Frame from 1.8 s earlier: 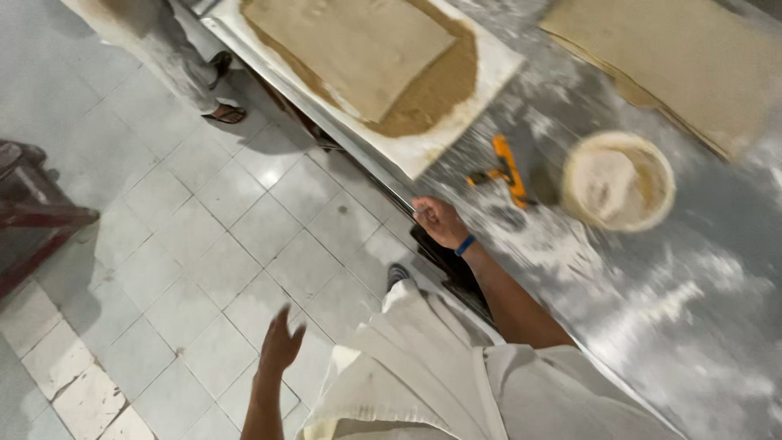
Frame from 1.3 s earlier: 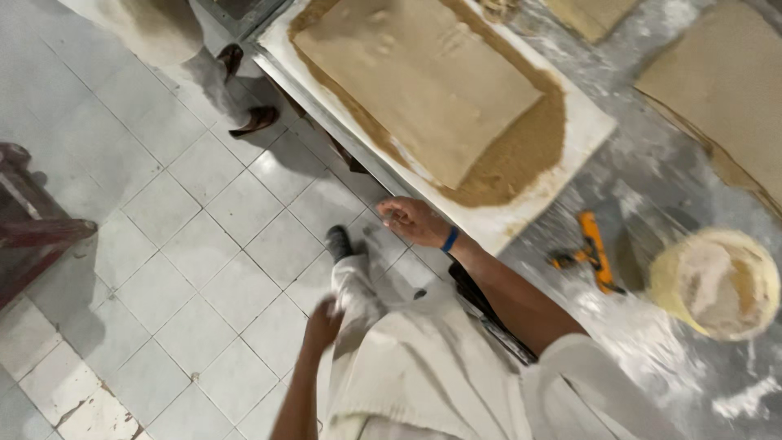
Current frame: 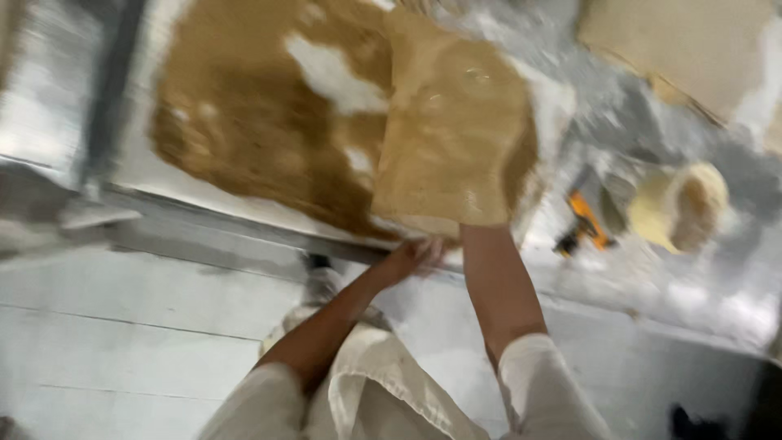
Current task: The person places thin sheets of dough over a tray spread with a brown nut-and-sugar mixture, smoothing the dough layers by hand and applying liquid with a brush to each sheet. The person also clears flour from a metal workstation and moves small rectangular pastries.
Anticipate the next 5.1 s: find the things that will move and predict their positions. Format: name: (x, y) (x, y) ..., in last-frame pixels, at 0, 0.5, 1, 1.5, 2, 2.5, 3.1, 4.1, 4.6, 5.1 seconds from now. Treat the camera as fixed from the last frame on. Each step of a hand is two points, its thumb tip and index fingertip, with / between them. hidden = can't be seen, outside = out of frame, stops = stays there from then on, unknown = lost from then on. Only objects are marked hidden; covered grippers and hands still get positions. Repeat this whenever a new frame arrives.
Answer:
thin dough sheet: (452, 122) (622, 292) (679, 414) (770, 399) outside outside outside outside outside outside
left hand: (438, 237)/(447, 244) (583, 242)/(601, 256) (691, 355)/(695, 366) outside outside outside outside (757, 141)/(745, 135) outside outside
right hand: (542, 160)/(519, 143) (748, 398)/(738, 367) outside outside outside outside outside outside outside outside

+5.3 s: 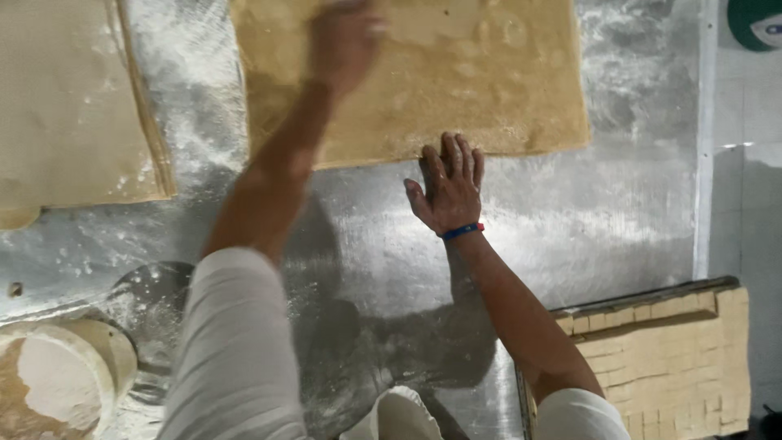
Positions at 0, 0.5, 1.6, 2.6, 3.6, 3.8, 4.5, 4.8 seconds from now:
left hand: (371, 22)/(367, 18) (393, 27)/(388, 17) outside outside outside unknown
right hand: (410, 182)/(429, 149) (393, 187)/(407, 151) (374, 398)/(395, 386) (440, 328)/(449, 317) (425, 265)/(440, 237) (428, 263)/(441, 234) (437, 252)/(454, 227) (439, 256)/(456, 231)

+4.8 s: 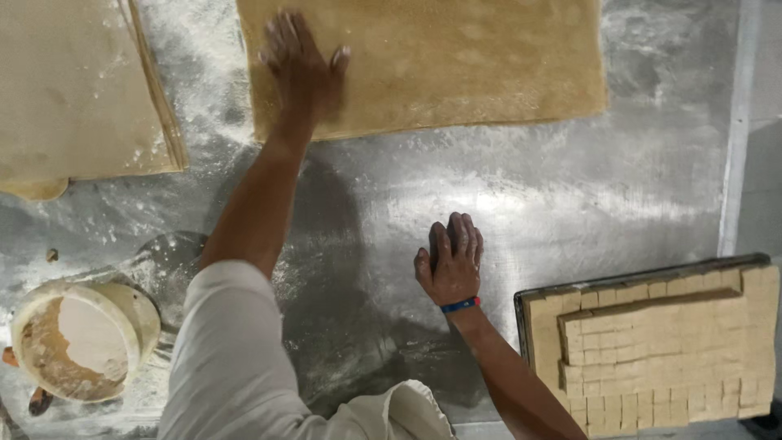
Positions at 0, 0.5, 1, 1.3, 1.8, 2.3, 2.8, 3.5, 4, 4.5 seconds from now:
left hand: (346, 46)/(291, 11) (423, 52)/(382, 6) (396, 53)/outside (417, 270)/(412, 227) outside outside outside outside outside outside
right hand: (423, 247)/(438, 224) (420, 253)/(432, 227) (425, 230)/(441, 203) (471, 198)/(455, 178) (326, 402)/(328, 382) outside/(103, 426) outside outside outside outside

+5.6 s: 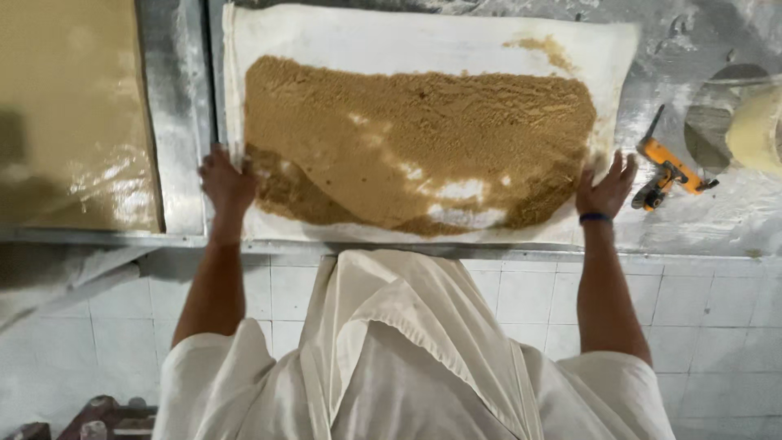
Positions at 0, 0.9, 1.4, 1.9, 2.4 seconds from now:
white cloth spread with brown sugar mixture: (422, 128) (456, 125) (417, 187) (416, 195) (393, 216)
left hand: (248, 160)/(218, 142) (277, 197)/(274, 191) (240, 265)/(241, 268) (246, 306)/(251, 303) (314, 373)/(303, 353)
right hand: (589, 159)/(622, 142) (614, 227)/(625, 247) (648, 249)/(670, 249) (607, 266)/(616, 258) (608, 218)/(630, 198)

